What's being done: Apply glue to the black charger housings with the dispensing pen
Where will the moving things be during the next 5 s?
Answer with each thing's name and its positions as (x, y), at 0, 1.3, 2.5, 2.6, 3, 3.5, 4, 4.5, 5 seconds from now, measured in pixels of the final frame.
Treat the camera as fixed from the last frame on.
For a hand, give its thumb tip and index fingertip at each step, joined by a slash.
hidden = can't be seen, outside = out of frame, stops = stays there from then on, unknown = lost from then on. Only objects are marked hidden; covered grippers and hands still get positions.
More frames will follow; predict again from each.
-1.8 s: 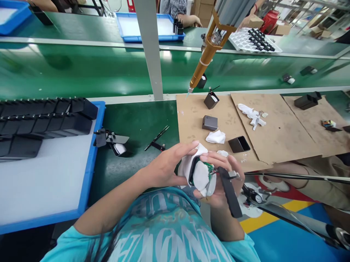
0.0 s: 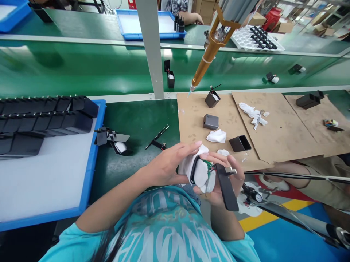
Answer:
dark grey charger housing: (194, 170) (193, 169) (149, 168) (148, 169) (143, 167) (158, 174) (160, 178) (165, 178) (168, 180)
white wiping cloth: (189, 162) (187, 161) (144, 169) (142, 171) (138, 170) (150, 174) (152, 177) (156, 180) (162, 180)
circuit board with white pad and black cover: (208, 177) (206, 177) (155, 165) (155, 166) (151, 162) (166, 178) (171, 181) (174, 178) (177, 175)
black charger with open cover: (170, 77) (170, 77) (113, 80) (116, 95) (123, 118) stops
left hand: (193, 181)/(199, 143) (193, 178)/(199, 143) (157, 182)/(142, 148) (157, 182)/(141, 148) (155, 176)/(134, 146) (163, 179)/(145, 152) (168, 184)/(150, 159) (171, 184)/(161, 162) (173, 182)/(170, 169)
right hand: (191, 194)/(231, 159) (191, 189)/(229, 161) (110, 91)/(111, 79) (116, 108)/(111, 84) (142, 134)/(129, 115) (157, 197)/(155, 163) (166, 186)/(166, 165) (169, 182)/(170, 161) (172, 181)/(174, 161)

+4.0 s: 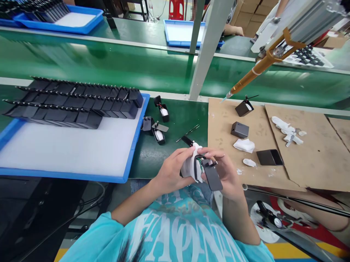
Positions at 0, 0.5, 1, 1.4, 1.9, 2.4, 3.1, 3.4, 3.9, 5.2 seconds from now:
dark grey charger housing: (196, 168) (200, 169) (202, 172) (206, 155) (201, 140) (209, 140) (217, 156) (214, 158) (213, 162) hidden
white wiping cloth: (189, 166) (192, 169) (196, 171) (200, 163) (210, 156) (212, 152) (209, 157) (208, 153) (214, 151) (208, 162)
circuit board with white pad and black cover: (207, 172) (210, 171) (212, 169) (208, 153) hidden hidden (222, 152) (226, 143) (232, 140) (230, 157)
left hand: (198, 176)/(194, 149) (202, 177)/(202, 154) (203, 176)/(208, 162) (211, 169)/(203, 137) (188, 129)/(210, 134) (199, 130)/(211, 133) (219, 169)/(215, 134) (216, 163)/(209, 131) (193, 157)/(205, 141) (212, 178)/(211, 146)
right hand: (203, 176)/(206, 158) (204, 173)/(207, 155) (207, 173)/(210, 156) (226, 164)/(224, 141) (239, 157)/(230, 153) (238, 156)/(224, 154) (218, 167)/(224, 145) (225, 164)/(218, 147) (225, 160)/(218, 144) (210, 178)/(211, 146)

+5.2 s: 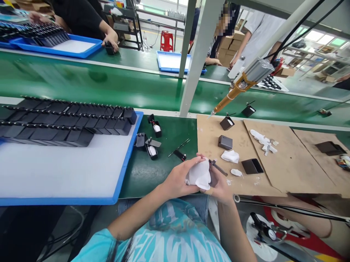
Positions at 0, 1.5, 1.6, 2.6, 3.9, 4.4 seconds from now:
dark grey charger housing: hidden (203, 182) (204, 181) (216, 179) hidden hidden
white wiping cloth: (199, 174) (191, 179) (191, 179) (207, 174) (215, 173) (204, 148)
left hand: (204, 190)/(200, 159) (196, 196)/(186, 164) (196, 196)/(186, 163) (210, 182)/(210, 165) (208, 181)/(214, 158) (176, 164)/(179, 149)
right hand: (201, 190)/(201, 159) (206, 174)/(206, 168) (207, 173)/(209, 166) (204, 181)/(208, 170) (207, 174)/(214, 167) (208, 151)/(207, 143)

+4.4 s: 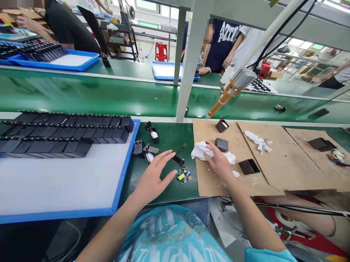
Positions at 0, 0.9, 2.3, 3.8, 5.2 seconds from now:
dark grey charger housing: hidden (203, 148) (202, 147) (196, 148) (205, 148)
white wiping cloth: (201, 151) (213, 148) (210, 146) (204, 150) (215, 146)
black charger with open cover: (186, 112) (186, 112) (160, 111) (160, 120) (160, 120)
left hand: (174, 169)/(176, 154) (185, 146)/(183, 160) (163, 121)/(158, 101) (195, 153)/(200, 149) (156, 164)/(164, 140)
right hand: (205, 153)/(204, 146) (221, 149)/(216, 147) (205, 154)/(205, 148) (204, 157)/(200, 153) (206, 155)/(205, 148)

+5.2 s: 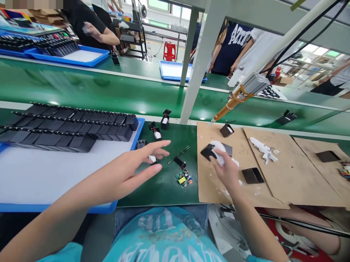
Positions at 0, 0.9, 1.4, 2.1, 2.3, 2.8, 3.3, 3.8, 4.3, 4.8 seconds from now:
dark grey charger housing: (208, 152) (202, 154) (205, 150) (194, 163) (189, 170) (187, 172) (184, 168) (183, 173) (184, 175) (184, 177)
white wiping cloth: (219, 151) (208, 152) (216, 146) (203, 171) (182, 177) (182, 186) (206, 178) (205, 171) (195, 177) (207, 170)
left hand: (158, 166)/(169, 142) (149, 197)/(161, 178) (152, 196)/(163, 179) (186, 185)/(184, 158) (194, 182)/(188, 156) (193, 185)/(183, 155) (190, 181)/(172, 151) (191, 190)/(169, 151) (191, 193)/(173, 152) (178, 182)/(171, 149)
right hand: (208, 159)/(209, 152) (205, 160)/(203, 154) (208, 158)/(208, 151) (202, 161)/(196, 158) (196, 164)/(188, 163) (194, 168)/(183, 167) (215, 180)/(202, 179) (208, 172)/(204, 167) (192, 180)/(190, 177) (210, 172)/(209, 165)

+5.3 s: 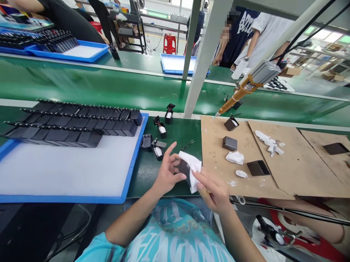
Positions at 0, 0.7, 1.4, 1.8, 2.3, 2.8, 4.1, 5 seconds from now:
dark grey charger housing: (185, 171) (187, 170) (181, 167) (179, 169) (176, 171) (185, 171) (161, 180) (165, 178)
white wiping cloth: (192, 167) (195, 165) (190, 168) (188, 163) (192, 169) (203, 153) (170, 176) (166, 173)
black charger with open cover: (248, 113) (248, 113) (248, 113) (248, 113) (248, 113) (248, 113) (166, 98) (152, 118)
left hand: (186, 176)/(176, 143) (188, 181)/(171, 143) (187, 172)/(188, 158) (182, 164)/(181, 156) (185, 178)/(179, 149) (183, 177)/(181, 154) (163, 182)/(172, 179) (161, 178)/(168, 177)
right hand: (196, 183)/(191, 169) (196, 181)/(192, 164) (189, 177)/(182, 159) (206, 168)/(204, 149) (208, 163)/(208, 164) (203, 166)/(200, 165) (168, 94)/(171, 92) (146, 113)/(151, 103)

